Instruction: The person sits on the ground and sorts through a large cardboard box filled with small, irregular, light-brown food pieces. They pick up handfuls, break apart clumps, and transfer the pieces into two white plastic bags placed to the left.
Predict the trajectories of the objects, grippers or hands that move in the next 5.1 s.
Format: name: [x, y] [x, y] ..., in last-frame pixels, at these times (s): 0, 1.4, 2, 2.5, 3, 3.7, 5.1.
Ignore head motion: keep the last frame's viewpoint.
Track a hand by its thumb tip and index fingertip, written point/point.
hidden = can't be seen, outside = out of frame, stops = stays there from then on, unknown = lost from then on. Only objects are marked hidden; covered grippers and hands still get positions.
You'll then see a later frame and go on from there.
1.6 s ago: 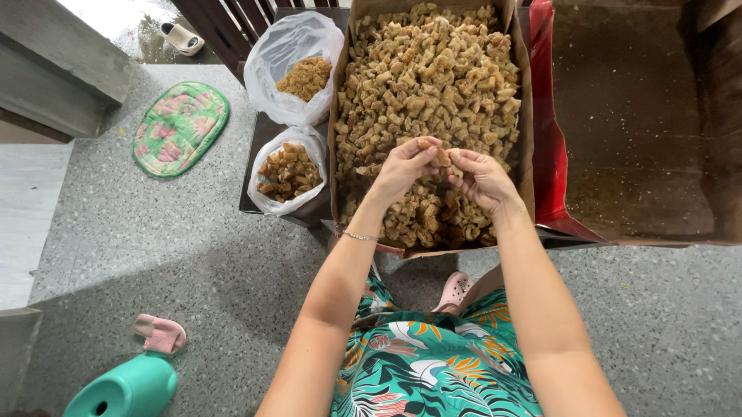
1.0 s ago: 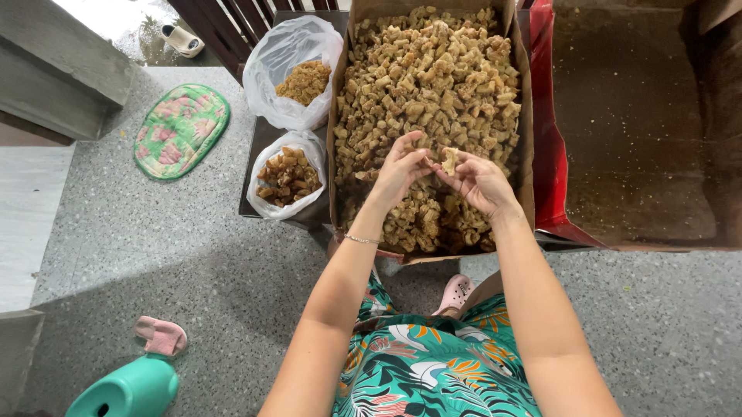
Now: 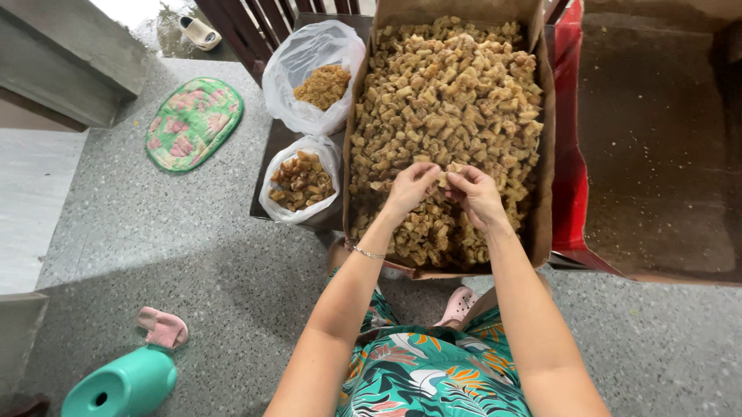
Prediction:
long curved fried piece: [449, 174] [442, 178] [441, 169] [446, 174] [474, 183] [487, 186] [588, 128]
left hand: [435, 171]/[437, 170] [265, 159]/[263, 159] [439, 173]/[440, 162] [443, 186]/[444, 175] [447, 185]/[454, 178] [423, 179]/[426, 167] [421, 167]/[423, 143]
right hand: [454, 173]/[451, 171] [442, 183]/[439, 167] [455, 187]/[452, 171] [457, 193]/[457, 178] [478, 192]/[475, 179] [484, 195]/[485, 180] [582, 141]/[596, 126]

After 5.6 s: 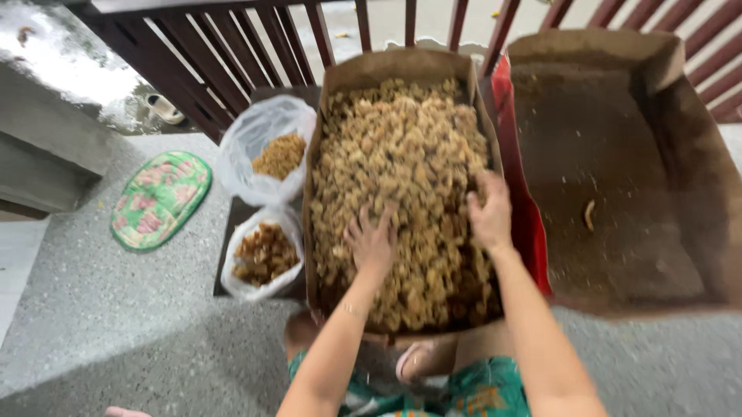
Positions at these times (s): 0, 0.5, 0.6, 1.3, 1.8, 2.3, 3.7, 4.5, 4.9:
flat pale fried piece: hidden hidden hidden hidden hidden hidden hidden [373, 226] [409, 221]
small golden fried chunk: hidden hidden hidden hidden [428, 133] [418, 188] hidden hidden hidden
left hand: [390, 230]/[388, 209] [405, 193]/[392, 172] [400, 197]/[389, 177] [392, 195]/[382, 179] [403, 184]/[387, 159] [408, 195]/[408, 184] [367, 192]/[373, 183] [361, 227]/[364, 218] [406, 222]/[412, 203]
right hand: [473, 196]/[480, 174] [410, 123]/[420, 103] [409, 121]/[414, 103] [409, 124]/[411, 114] [435, 130]/[431, 123] [435, 198]/[429, 181] [420, 218]/[427, 197] [419, 225]/[425, 204] [417, 210]/[413, 200]

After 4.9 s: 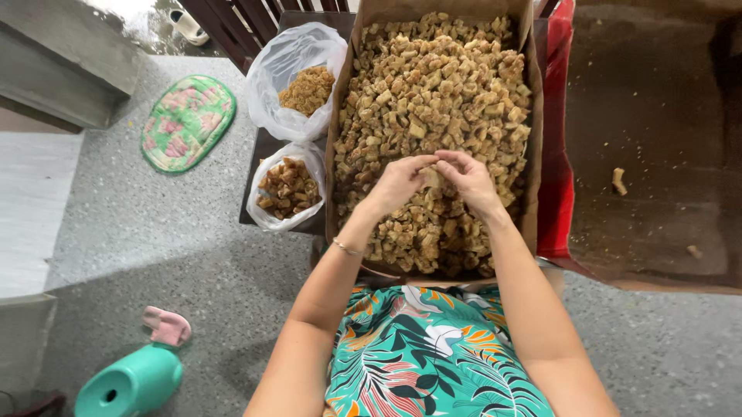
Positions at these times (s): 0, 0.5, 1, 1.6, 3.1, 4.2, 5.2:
flat pale fried piece: [430, 176] [399, 164] [245, 160] [268, 158] stops
handful of fried pieces: hidden hidden hidden hidden [412, 223] [482, 176] [443, 171]
left hand: [428, 176]/[435, 157] [386, 173]/[389, 165] [234, 159]/[229, 154] [248, 151]/[246, 139] [384, 200]/[387, 187] [422, 179]/[426, 160] [435, 172]/[432, 152]
right hand: [441, 164]/[437, 153] [460, 152]/[455, 146] [442, 159]/[441, 154] [442, 160]/[442, 154] [408, 237]/[413, 213] [482, 183]/[483, 161] [438, 184]/[445, 163]

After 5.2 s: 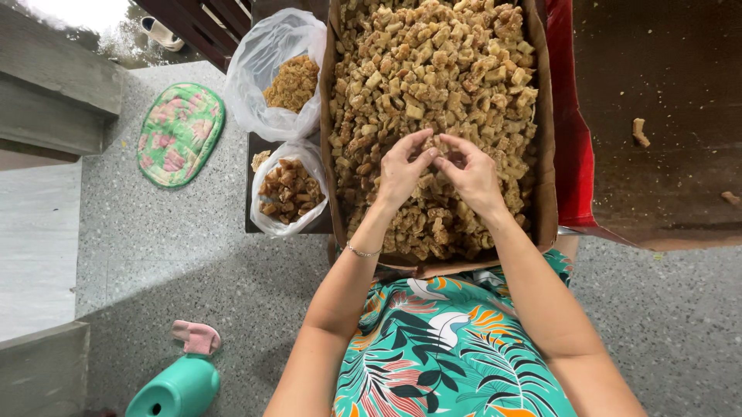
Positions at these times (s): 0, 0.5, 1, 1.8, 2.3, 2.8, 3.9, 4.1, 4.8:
handful of fried pieces: [442, 148] [453, 158] [437, 158] [493, 190] [447, 145] [482, 173] [469, 171] [464, 166] [484, 167]
left hand: [433, 152]/[428, 130] [425, 154]/[434, 142] [429, 154]/[430, 152] [450, 138]/[447, 128] [439, 147]/[439, 135] [430, 145]/[444, 135] [454, 153]/[457, 141] [452, 151]/[453, 141] [451, 165]/[452, 135]
right hand: [438, 163]/[443, 139] [471, 162]/[452, 146] [449, 173]/[446, 157] [496, 162]/[490, 156] [447, 154]/[450, 143] [487, 140]/[484, 155] [476, 148]/[462, 149] [475, 140]/[462, 144] [496, 139]/[485, 145]

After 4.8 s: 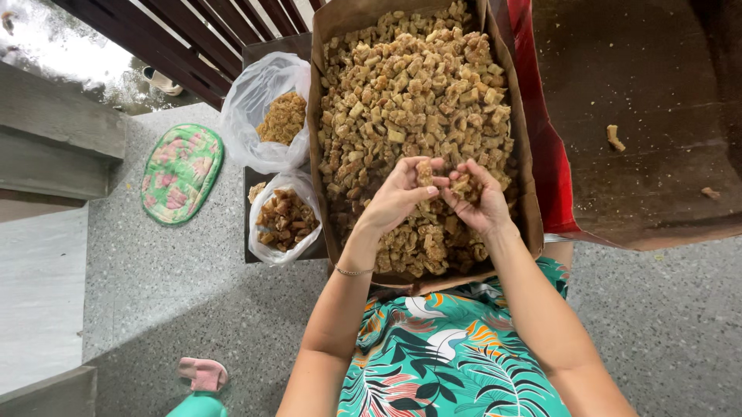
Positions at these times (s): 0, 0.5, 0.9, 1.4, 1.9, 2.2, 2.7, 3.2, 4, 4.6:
handful of fried pieces: [465, 186] [447, 190] [462, 194] [441, 187] [458, 186] [471, 185] [477, 189] [456, 173] [461, 182] [622, 144]
left hand: [432, 188]/[431, 159] [440, 187]/[439, 161] [422, 172]/[434, 167] [425, 174]/[429, 171] [441, 186]/[444, 174] [407, 175]/[414, 161] [400, 181]/[403, 171] [438, 166]/[445, 151] [416, 151]/[423, 139] [424, 197]/[419, 164]
right hand: [473, 160]/[464, 166] [454, 171]/[445, 172] [470, 167]/[459, 170] [447, 179]/[439, 175] [483, 164]/[451, 163] [487, 164]/[472, 161] [498, 168]/[483, 166] [484, 143]/[449, 140] [481, 147]/[460, 151] [698, 115]/[674, 133]

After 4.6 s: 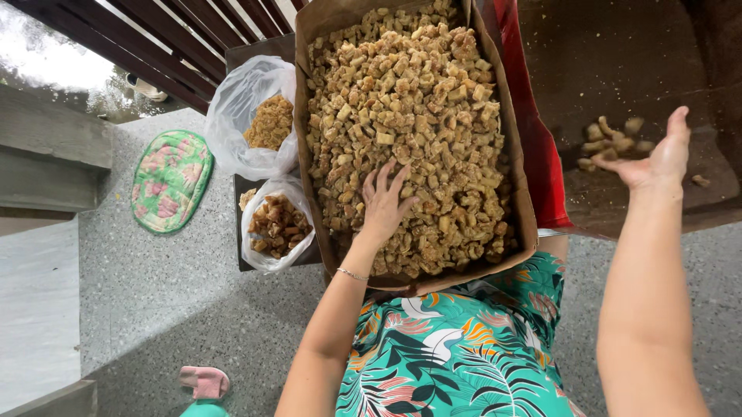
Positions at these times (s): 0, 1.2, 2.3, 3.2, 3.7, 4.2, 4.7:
handful of fried pieces: [612, 139] [618, 153] stops
handful of fried chunks: hidden [488, 185] [472, 178] [500, 204] [493, 204] [493, 199] [493, 195]
left hand: [415, 201]/[408, 168] [406, 174]/[407, 161] [421, 166]/[429, 150] [427, 208]/[422, 192] [432, 196]/[433, 186] [411, 180]/[412, 172] [411, 178]/[417, 163]
right hand: [687, 107]/[664, 125] [479, 197]/[488, 183] [502, 156]/[470, 152] [520, 183]/[505, 179] [510, 181]/[498, 177] [519, 176]/[493, 159] [510, 167]/[493, 162]

